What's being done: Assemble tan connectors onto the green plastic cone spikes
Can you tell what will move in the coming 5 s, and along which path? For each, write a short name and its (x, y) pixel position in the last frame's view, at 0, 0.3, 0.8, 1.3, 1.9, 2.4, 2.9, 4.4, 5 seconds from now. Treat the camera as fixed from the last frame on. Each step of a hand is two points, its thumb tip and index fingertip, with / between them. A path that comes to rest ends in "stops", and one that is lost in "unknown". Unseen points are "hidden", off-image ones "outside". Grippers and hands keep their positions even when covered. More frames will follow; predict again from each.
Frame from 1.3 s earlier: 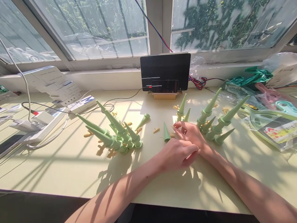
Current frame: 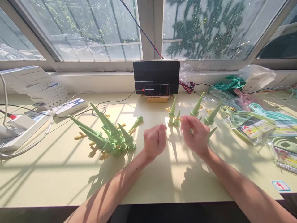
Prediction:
green cone spike with collar: (137, 123) (137, 123) (137, 123) (137, 123) (137, 123) (137, 123) hidden (145, 108) (147, 108)
small tan connector peg: (178, 118) (196, 111) (186, 115) (182, 118) (179, 119) (180, 123) (176, 125) (172, 132) (169, 128)
left hand: (161, 126)/(167, 134) (157, 120)/(160, 123) (153, 118)/(147, 115) (158, 121)/(158, 127) (162, 122)/(161, 129) (164, 123)/(161, 126) (162, 124)/(159, 125) (149, 120)/(150, 116) (150, 119)/(147, 113)
right hand: (184, 121)/(181, 122) (203, 113)/(197, 115) (193, 117)/(188, 119) (187, 118)/(183, 121) (185, 120)/(181, 122) (181, 122)/(181, 125) (178, 124)/(178, 126) (176, 130)/(175, 133) (174, 129)/(173, 133)

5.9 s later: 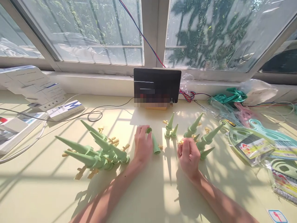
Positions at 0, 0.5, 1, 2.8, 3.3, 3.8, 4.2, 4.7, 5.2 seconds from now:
green cone spike with tan side connector: (155, 145) (155, 145) hidden (154, 128) (152, 129) (155, 129) (160, 131) (158, 131) (157, 130)
green cone spike with collar: (148, 130) (142, 131) (143, 138) stops
small tan connector peg: (180, 142) (168, 145) (177, 138) (165, 146) (163, 145) (169, 137) (168, 140) stops
left hand: (149, 133)/(151, 127) (157, 137)/(159, 134) (172, 152)/(172, 152) (156, 132)/(159, 135) (156, 131)/(157, 135) (160, 134)/(160, 136) (163, 137)/(164, 140) (161, 136)/(161, 138) (161, 136)/(162, 138)
right hand: (185, 141)/(181, 149) (171, 144)/(172, 150) (181, 139)/(180, 143) (166, 143)/(168, 151) (165, 145)/(164, 146) (171, 139)/(171, 138) (170, 140)/(169, 139) stops

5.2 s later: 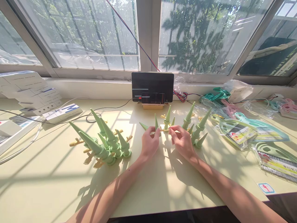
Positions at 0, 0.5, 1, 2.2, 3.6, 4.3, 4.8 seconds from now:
green cone spike with tan side connector: (156, 123) (158, 124) (160, 125) (161, 127) stops
left hand: (160, 128)/(161, 131) (162, 129)/(162, 132) (163, 130)/(163, 133) (165, 131)/(165, 134) stops
right hand: (170, 129)/(169, 132) (167, 131)/(167, 132) (166, 134)/(167, 134) (167, 132)/(169, 139) (166, 134)/(167, 134) (167, 133)/(168, 139) (167, 133)/(168, 134)

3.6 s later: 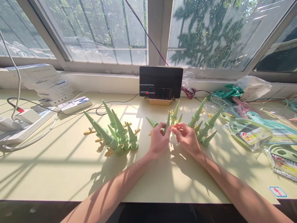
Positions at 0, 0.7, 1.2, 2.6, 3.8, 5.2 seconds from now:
right hand: (173, 129)/(174, 129) (174, 128)/(174, 134) (174, 128)/(174, 129) (176, 128)/(177, 135) (178, 127)/(178, 134) (176, 128)/(178, 137)

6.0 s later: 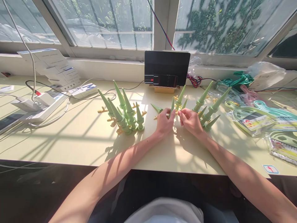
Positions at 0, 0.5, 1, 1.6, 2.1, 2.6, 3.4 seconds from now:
right hand: (178, 112)/(179, 118) (179, 111)/(179, 116) (176, 113)/(178, 114) (177, 111)/(180, 121) (175, 113)/(174, 114) (176, 113)/(177, 119) (178, 111)/(182, 120)

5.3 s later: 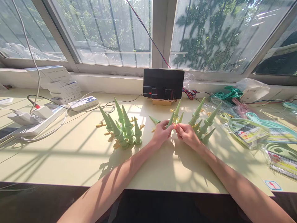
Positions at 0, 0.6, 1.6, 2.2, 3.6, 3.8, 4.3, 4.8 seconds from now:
green cone spike with tan side connector: (171, 119) (172, 119) (172, 122) (171, 122) (163, 125) (164, 124) (166, 120) (175, 108)
left hand: (176, 125)/(175, 126) (177, 125)/(177, 125) (176, 126)/(177, 126) (176, 126)/(177, 127) (165, 127)/(165, 128) (167, 126)/(165, 127) (172, 122)/(168, 114) (173, 116)/(175, 114)
right hand: (176, 124)/(180, 133) (177, 123)/(182, 133) (177, 124)/(182, 133) (175, 124)/(181, 134) (176, 122)/(173, 121) (183, 121)/(183, 112) (179, 121)/(177, 111) unknown

